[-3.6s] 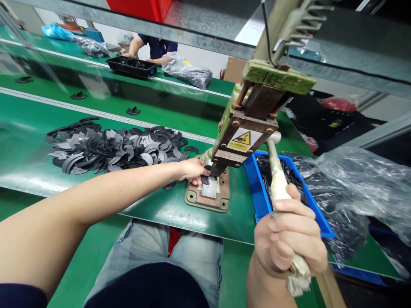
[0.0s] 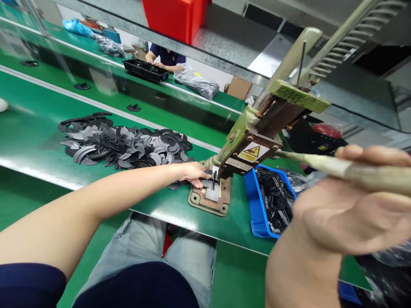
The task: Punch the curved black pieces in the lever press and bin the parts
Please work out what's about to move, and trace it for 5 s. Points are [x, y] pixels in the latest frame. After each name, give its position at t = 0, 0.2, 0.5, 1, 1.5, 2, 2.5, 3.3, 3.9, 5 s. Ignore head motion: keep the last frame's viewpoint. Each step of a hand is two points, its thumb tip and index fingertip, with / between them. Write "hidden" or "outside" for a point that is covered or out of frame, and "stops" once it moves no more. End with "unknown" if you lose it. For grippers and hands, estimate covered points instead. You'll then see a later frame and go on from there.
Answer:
tape-wrapped press lever: [334, 167] [358, 168] stops
grey curved piece: [207, 182] [205, 180] [203, 191] [201, 198] [208, 198] [201, 211] hidden hidden hidden hidden
dark curved piece: [208, 176] [207, 174] [206, 187] [207, 203] [210, 204] [204, 205] [184, 117] hidden hidden hidden
thin black plastic clip: [214, 180] [213, 179] [212, 198] [213, 208] [213, 214] [214, 213] [186, 117] hidden hidden hidden
thin black plastic clip: hidden hidden hidden hidden hidden hidden hidden hidden [292, 202] [222, 218]
left hand: [215, 179]/[209, 178] [213, 176]/[205, 178] [211, 193]/[201, 195] [210, 200]/[198, 200] [208, 203]/[193, 208] [214, 204]/[207, 204] [184, 119]/[184, 118] [187, 175]/[189, 172] [183, 206]/[184, 206] [204, 226]/[211, 213]
right hand: [404, 191]/outside [357, 199]/[388, 181] [207, 204]/[210, 197] [205, 207]/[205, 201] [207, 211]/[205, 207] [213, 214]/[211, 208] [238, 219]/[239, 214] [251, 228]/[245, 221] [288, 200]/[292, 198] [233, 222]/[228, 220]

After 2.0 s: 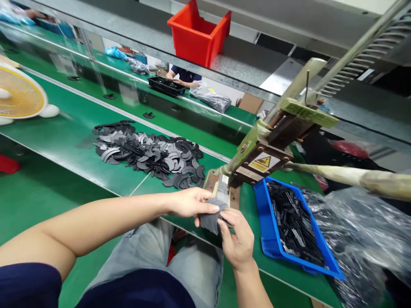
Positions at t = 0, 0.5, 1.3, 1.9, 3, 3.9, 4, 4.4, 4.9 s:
tape-wrapped press lever: [353, 176] [353, 176] [353, 176] [353, 176] [353, 176] [353, 176] [353, 176] [353, 176] [310, 206]
dark curved piece: [214, 211] [198, 129] hidden hidden hidden hidden hidden hidden hidden
thin black plastic clip: [223, 220] [200, 129] hidden hidden hidden hidden hidden hidden hidden
thin black plastic clip: hidden hidden hidden [308, 223] [230, 229] [211, 229] [211, 229] [218, 189] [224, 192]
left hand: [224, 209]/[216, 211] [198, 130]/[198, 129] [198, 181]/[200, 179] [192, 211]/[192, 212] [213, 233]/[220, 220] [208, 231]/[212, 224] [208, 230]/[213, 225] [213, 188]/[216, 188] [220, 189]/[223, 192]
right hand: [222, 223]/[221, 215] [247, 233]/[248, 228] [260, 243]/[254, 235] [303, 220]/[308, 219] [242, 233]/[237, 232] [223, 229]/[217, 230] [221, 229]/[216, 229] [321, 216]/[327, 209] [320, 231]/[317, 244]

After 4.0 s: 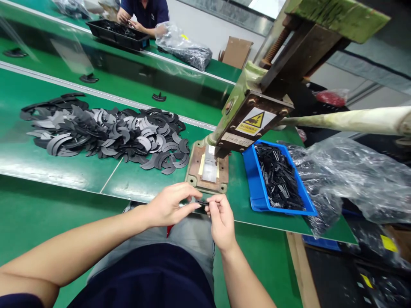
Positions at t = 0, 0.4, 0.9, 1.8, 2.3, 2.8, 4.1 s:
tape-wrapped press lever: [356, 121] [356, 121] [312, 168] [288, 172] stops
thin black plastic clip: [202, 202] [206, 161] [212, 162] stops
dark grey curved piece: hidden hidden hidden [187, 141] [195, 146] [206, 158] [206, 162]
left hand: [197, 206]/[202, 200] [199, 161]/[202, 160] [208, 161]/[211, 163] [189, 150]/[189, 137] [196, 150]/[191, 151] [208, 157]/[202, 156] [181, 171]/[178, 164]
right hand: [212, 201]/[207, 202] [325, 175]/[330, 165] [333, 199]/[322, 211] [289, 222]/[278, 222] [288, 218]/[278, 221] [290, 217]/[280, 222] [286, 217]/[280, 221]

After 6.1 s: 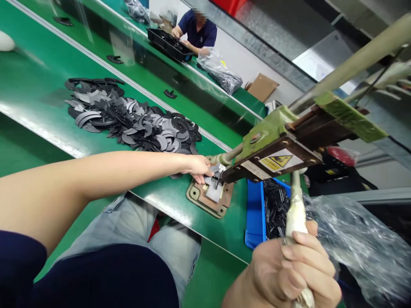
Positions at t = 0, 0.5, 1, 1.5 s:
tape-wrapped press lever: [296, 218] [283, 219] [348, 189] [348, 189]
thin black plastic clip: [218, 181] [216, 180] [210, 185] [203, 211]
dark grey curved piece: [214, 181] [210, 182] [201, 185] [190, 208]
dark curved piece: [215, 172] [212, 176] [203, 177] [198, 208]
left hand: [216, 178]/[210, 174] [213, 177]/[210, 178] [204, 182]/[197, 180] [198, 212]/[190, 207]
right hand: [291, 268]/[289, 273] [296, 281]/[297, 279] [290, 208]/[292, 198] [194, 208]/[197, 210]

